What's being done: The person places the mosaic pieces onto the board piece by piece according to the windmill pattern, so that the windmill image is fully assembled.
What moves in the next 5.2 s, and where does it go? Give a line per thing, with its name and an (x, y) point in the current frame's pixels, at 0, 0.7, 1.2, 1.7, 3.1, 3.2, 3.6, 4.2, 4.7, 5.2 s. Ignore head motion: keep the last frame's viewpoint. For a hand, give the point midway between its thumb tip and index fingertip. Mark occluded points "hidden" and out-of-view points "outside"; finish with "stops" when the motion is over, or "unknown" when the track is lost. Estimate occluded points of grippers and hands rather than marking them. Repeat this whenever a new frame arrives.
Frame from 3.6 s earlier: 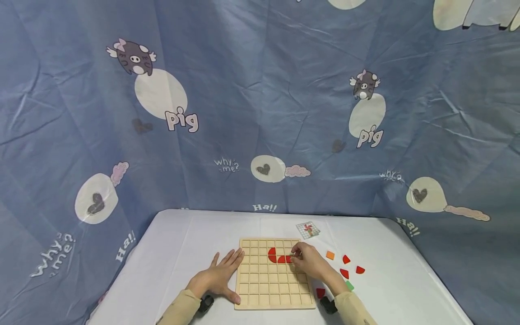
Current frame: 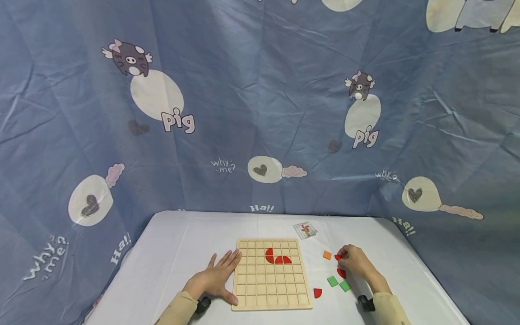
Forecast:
red quarter-circle mosaic piece: (338, 257) (337, 255) (316, 253) (279, 260) (260, 268) stops
right hand: (333, 259) (331, 258) (309, 256) (275, 260) (255, 268) (255, 268) (254, 268) (254, 268) (267, 264) (302, 258)

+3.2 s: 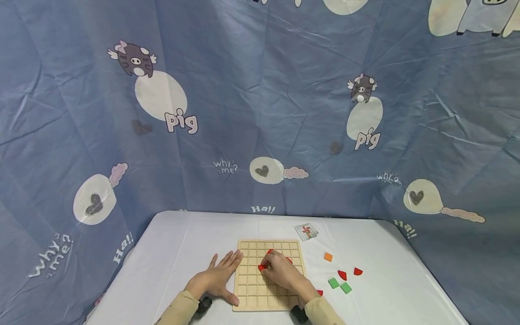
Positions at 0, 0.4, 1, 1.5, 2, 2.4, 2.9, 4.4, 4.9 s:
right hand: (256, 268) (255, 268) (256, 268) (268, 265) (303, 259) (333, 259) (353, 266) (351, 272) (351, 272)

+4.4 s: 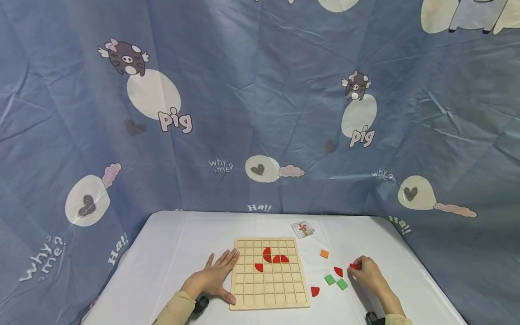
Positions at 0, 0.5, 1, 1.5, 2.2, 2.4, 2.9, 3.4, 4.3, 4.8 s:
red quarter-circle mosaic piece: (353, 266) (354, 266) (352, 265) (337, 258) (295, 254) (284, 257) (271, 265) (268, 268) stops
right hand: (347, 269) (347, 269) (345, 267) (330, 260) (287, 255) (279, 257) (264, 266) stops

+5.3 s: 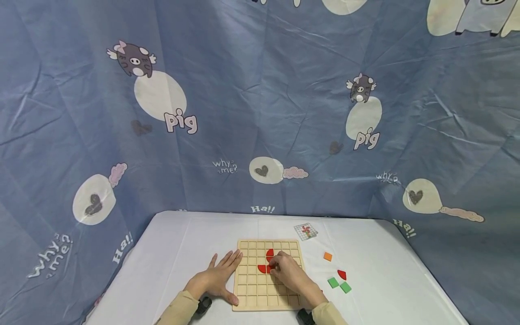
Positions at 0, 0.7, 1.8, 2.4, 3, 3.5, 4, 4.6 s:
right hand: (264, 269) (266, 267) (325, 270) (336, 278) (336, 275) (339, 272) stops

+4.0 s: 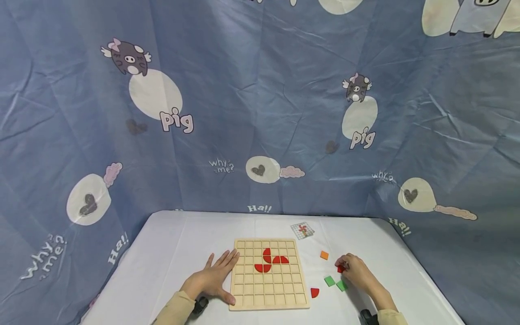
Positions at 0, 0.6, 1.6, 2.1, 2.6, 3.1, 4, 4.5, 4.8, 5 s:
red quarter-circle mosaic piece: (340, 269) (341, 267) (340, 266) (334, 264) (310, 264) (286, 267) (276, 267) stops
right hand: (335, 270) (334, 267) (334, 268) (327, 266) (303, 265) (280, 268) (270, 269) stops

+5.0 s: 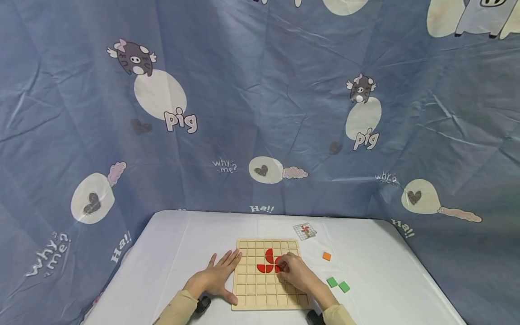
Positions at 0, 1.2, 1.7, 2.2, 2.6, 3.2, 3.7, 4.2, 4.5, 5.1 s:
red quarter-circle mosaic piece: (317, 294) (317, 294) (317, 291) (318, 284) (317, 278) (316, 277) (315, 275) (310, 273) (299, 272) (282, 274)
right hand: (272, 270) (311, 279) (310, 293) (311, 285) (312, 279) (308, 278) (307, 277) (302, 276) (291, 274) (275, 276)

